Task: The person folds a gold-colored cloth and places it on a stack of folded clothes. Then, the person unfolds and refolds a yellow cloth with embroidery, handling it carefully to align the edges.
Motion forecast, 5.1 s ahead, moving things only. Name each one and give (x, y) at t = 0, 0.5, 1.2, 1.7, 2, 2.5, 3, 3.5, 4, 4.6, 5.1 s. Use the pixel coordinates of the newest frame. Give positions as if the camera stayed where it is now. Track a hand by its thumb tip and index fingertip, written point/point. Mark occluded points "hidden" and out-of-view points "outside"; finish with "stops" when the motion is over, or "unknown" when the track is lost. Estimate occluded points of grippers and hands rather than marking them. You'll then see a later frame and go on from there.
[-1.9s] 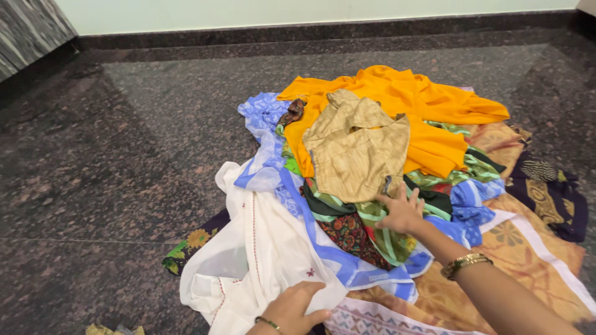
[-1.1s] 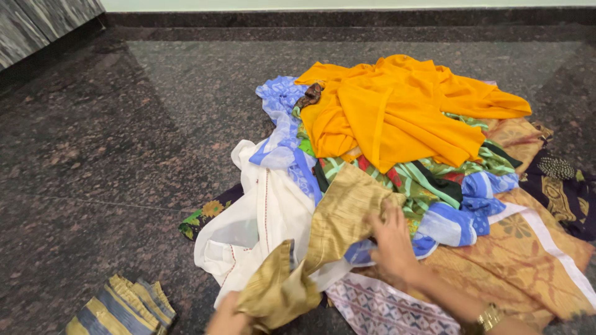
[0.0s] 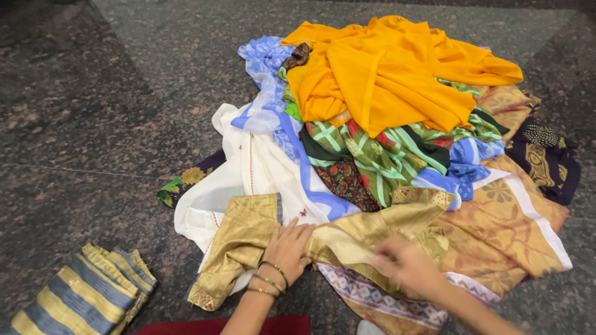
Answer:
gold blouse: (331, 242) (342, 237) (338, 204) (332, 264) (319, 262) (303, 255) (274, 248) (292, 262) (333, 252) (326, 332) (324, 276)
left hand: (303, 258)/(312, 230) (329, 271)/(334, 224) (205, 206)/(223, 192) (334, 297)/(334, 283) (388, 258)/(379, 245) (387, 246)/(383, 232) (325, 228)/(321, 216) (249, 181)/(260, 162) (302, 260)/(308, 216) (233, 282)/(215, 269) (216, 261)/(201, 258)
right hand: (380, 262)/(385, 249) (410, 229)/(407, 234) (475, 264)/(457, 234) (428, 240)/(425, 212) (413, 227)/(413, 223) (411, 252)/(410, 227) (394, 242)/(396, 234) (410, 232)/(416, 231) (328, 209)/(323, 188) (374, 327)/(369, 285) (409, 231)/(410, 217)

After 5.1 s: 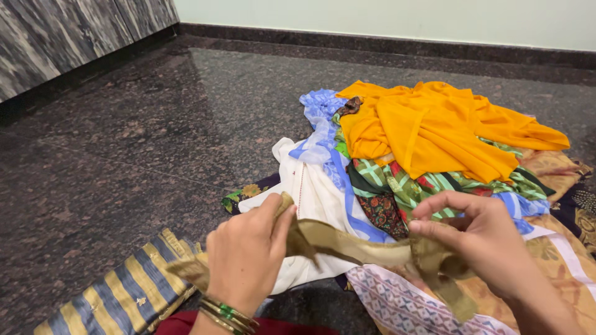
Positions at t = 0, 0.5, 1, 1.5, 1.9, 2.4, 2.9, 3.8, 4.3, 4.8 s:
gold blouse: (354, 249) (378, 251) (355, 247) (368, 278) (371, 260) (353, 227) (358, 179) (356, 177) (370, 259) (374, 249)
left hand: (291, 209)/(280, 209) (295, 202)/(283, 205) (357, 227)/(359, 229) (369, 233)/(383, 237) (357, 258)/(345, 233) (324, 195)/(304, 197) (325, 170)/(312, 161) (314, 232)/(329, 216) (357, 266)/(355, 267) (350, 268)/(351, 251)
right hand: (421, 223)/(423, 214) (421, 202)/(424, 195) (376, 231)/(381, 219) (382, 240)/(395, 223) (400, 226)/(410, 211) (426, 192)/(423, 189) (426, 169)/(421, 174) (415, 228)/(406, 213) (400, 316)/(388, 300) (400, 288)/(399, 279)

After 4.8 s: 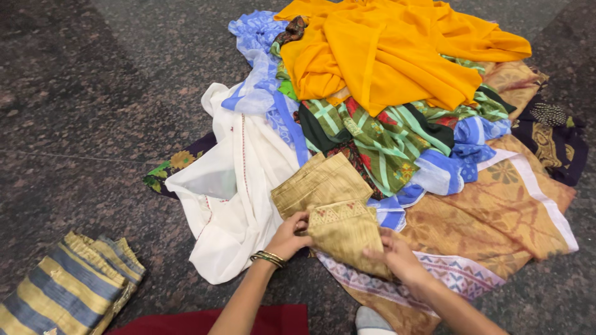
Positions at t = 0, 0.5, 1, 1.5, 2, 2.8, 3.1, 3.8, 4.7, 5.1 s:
gold blouse: (335, 212) (333, 220) (324, 215) (270, 231) (216, 304) (186, 283) (197, 242) hidden hidden hidden
folded gold and grey striped cloth: (67, 290) (67, 290) (67, 290) (67, 290) (67, 290) (101, 281) (125, 267) (129, 263) (137, 267) (136, 271)
left hand: (311, 237)/(311, 218) (328, 267)/(341, 245) (314, 214)/(298, 211) (271, 233)/(280, 230) (173, 290)/(182, 269) (145, 281)/(112, 269) (134, 252)/(139, 259) (122, 263)/(121, 247) (150, 333)/(164, 315) outside/(161, 319)
right hand: (365, 252)/(364, 241) (366, 270)/(367, 241) (333, 255)/(319, 222) (285, 265)/(291, 249) (217, 297)/(215, 276) (193, 272)/(195, 255) (204, 241)/(208, 222) (162, 251)/(161, 245) (178, 250)/(210, 220) (85, 282)/(52, 254)

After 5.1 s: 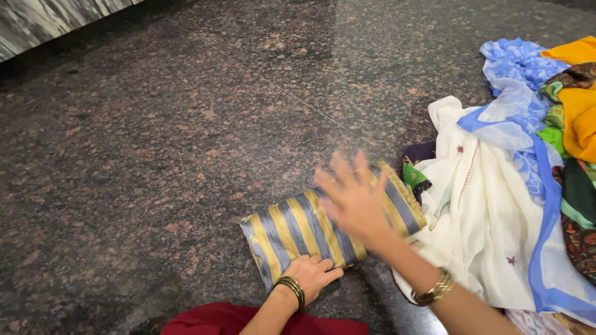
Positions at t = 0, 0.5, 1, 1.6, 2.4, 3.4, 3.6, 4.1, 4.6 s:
folded gold and grey striped cloth: (331, 223) (334, 228) (339, 237) outside hidden hidden hidden hidden hidden
left hand: (323, 280)/(337, 274) (331, 258)/(300, 229) (313, 267)/(310, 261) outside unknown
right hand: (327, 214)/(324, 183) (354, 238)/(354, 207) (388, 234)/(398, 205) outside unknown

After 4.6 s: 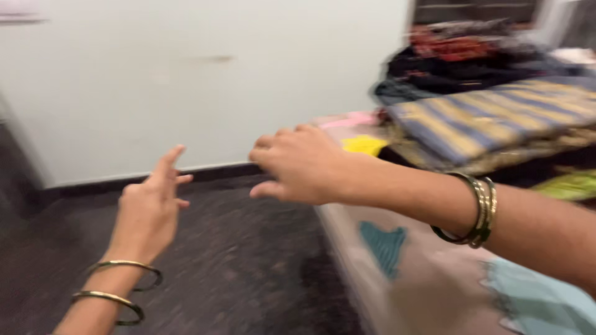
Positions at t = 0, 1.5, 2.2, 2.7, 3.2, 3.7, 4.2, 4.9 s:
right hand: (256, 193)/(266, 158) outside outside outside outside outside unknown

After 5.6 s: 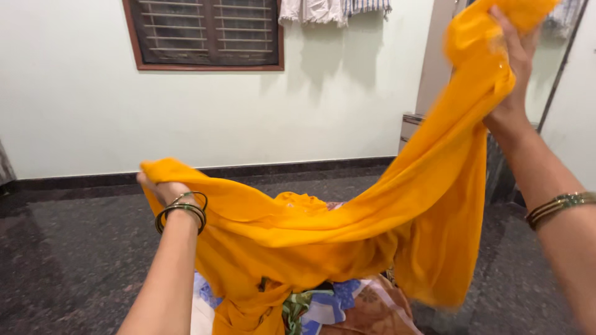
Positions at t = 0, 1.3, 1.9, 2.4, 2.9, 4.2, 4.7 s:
yellow embroidered cloth: (345, 233) (314, 223) (341, 221) (303, 241) (323, 225) (287, 240) (324, 211)
left hand: (162, 171)/(161, 167) (249, 124)/(254, 127) (269, 130)/(261, 129) (315, 134)/(307, 141) (188, 124)/(187, 146) (281, 134)/(271, 147) (229, 83)/(226, 102)
right hand: (459, 61)/(487, 21) (392, 155)/(384, 158) (449, 117)/(472, 110) (331, 157)/(333, 142) (448, 177)/(449, 179) (394, 136)/(390, 125) (421, 170)/(421, 166)

